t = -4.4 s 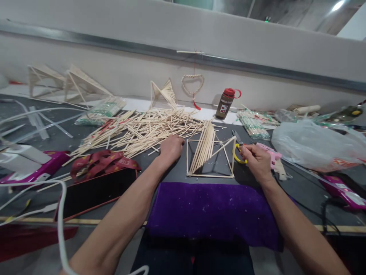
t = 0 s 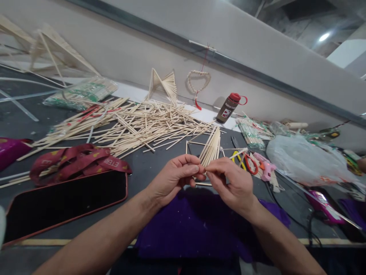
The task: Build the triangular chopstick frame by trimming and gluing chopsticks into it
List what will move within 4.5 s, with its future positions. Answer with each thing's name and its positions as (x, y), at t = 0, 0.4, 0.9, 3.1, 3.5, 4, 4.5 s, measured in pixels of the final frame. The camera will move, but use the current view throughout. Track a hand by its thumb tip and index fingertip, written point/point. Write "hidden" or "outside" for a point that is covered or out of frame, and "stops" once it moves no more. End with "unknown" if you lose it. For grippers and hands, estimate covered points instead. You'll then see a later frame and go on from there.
left hand: (202, 169)/(199, 165) (204, 173)/(202, 170) (204, 173)/(202, 173) (199, 164)/(199, 159) (198, 164)/(199, 161) (202, 163)/(199, 159) (200, 162)/(197, 159)
right hand: (211, 175)/(207, 172) (209, 178)/(207, 177) (255, 162)/(251, 167) (218, 209)/(203, 210) (249, 173)/(240, 161) (277, 143)/(271, 142) (265, 157)/(259, 151)

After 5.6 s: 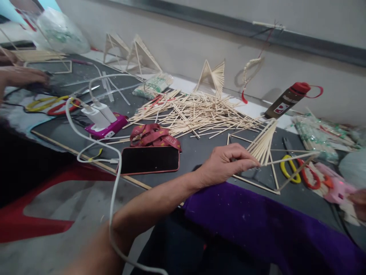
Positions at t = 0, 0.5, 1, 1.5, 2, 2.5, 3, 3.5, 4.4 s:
left hand: (258, 164)/(261, 168) (241, 137)/(233, 162) (249, 147)/(239, 165) (253, 153)/(241, 168) (250, 155)/(241, 175) (249, 144)/(244, 161) (234, 140)/(232, 132) (230, 143)/(231, 135) (235, 147)/(237, 140)

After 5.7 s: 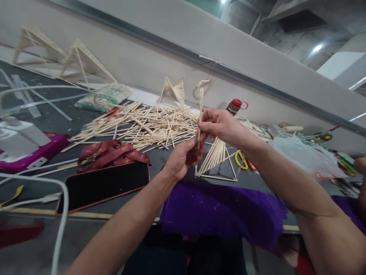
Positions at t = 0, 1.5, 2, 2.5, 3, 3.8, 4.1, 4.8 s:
wooden chopstick: (200, 119) (196, 161) (199, 168) (207, 186) (230, 205) (203, 150) (195, 149) (200, 152)
left hand: (199, 139)/(202, 145) (205, 152)/(199, 155) (212, 165)/(206, 165) (219, 188)/(217, 188) (223, 208)/(223, 215) (210, 147)/(209, 152) (202, 141)/(197, 151) (206, 145)/(200, 152)
right hand: (197, 126)/(200, 127) (213, 130)/(208, 132) (223, 142)/(224, 147) (249, 178)/(249, 187) (250, 203)/(251, 215) (216, 209)/(218, 219) (210, 173)/(213, 183) (208, 177)/(206, 180)

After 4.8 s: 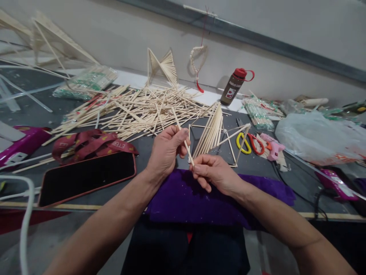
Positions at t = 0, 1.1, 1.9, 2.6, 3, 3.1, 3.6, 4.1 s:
wooden chopstick: (184, 137) (187, 141) (194, 140) (196, 145) (210, 167) (214, 172) (239, 132) (222, 124)
left hand: (190, 129)/(185, 138) (193, 137)/(193, 140) (200, 134)/(198, 137) (205, 142)/(202, 143) (217, 168)/(214, 171) (221, 174)/(217, 177) (219, 155)/(220, 158) (215, 137)/(213, 136)
right hand: (193, 167)/(193, 170) (194, 179)/(190, 180) (218, 188)/(218, 188) outside (263, 154)/(254, 141) (243, 162)/(234, 151) (265, 108)/(264, 105) (233, 111)/(230, 110)

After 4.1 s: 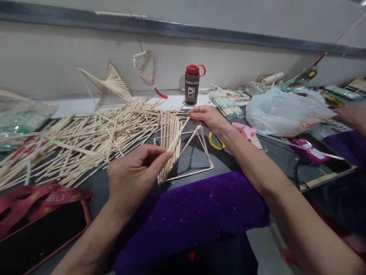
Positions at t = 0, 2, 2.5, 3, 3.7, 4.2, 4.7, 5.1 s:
wooden chopstick: (178, 134) (193, 170) (172, 197) (151, 197) (118, 196) hidden hidden hidden
left hand: (169, 155)/(167, 154) (156, 200)/(161, 195) (143, 202)/(148, 194) (135, 198)/(149, 184) (109, 187)/(131, 189) (133, 169)/(135, 184) (125, 170)/(127, 179) (125, 172)/(123, 184)

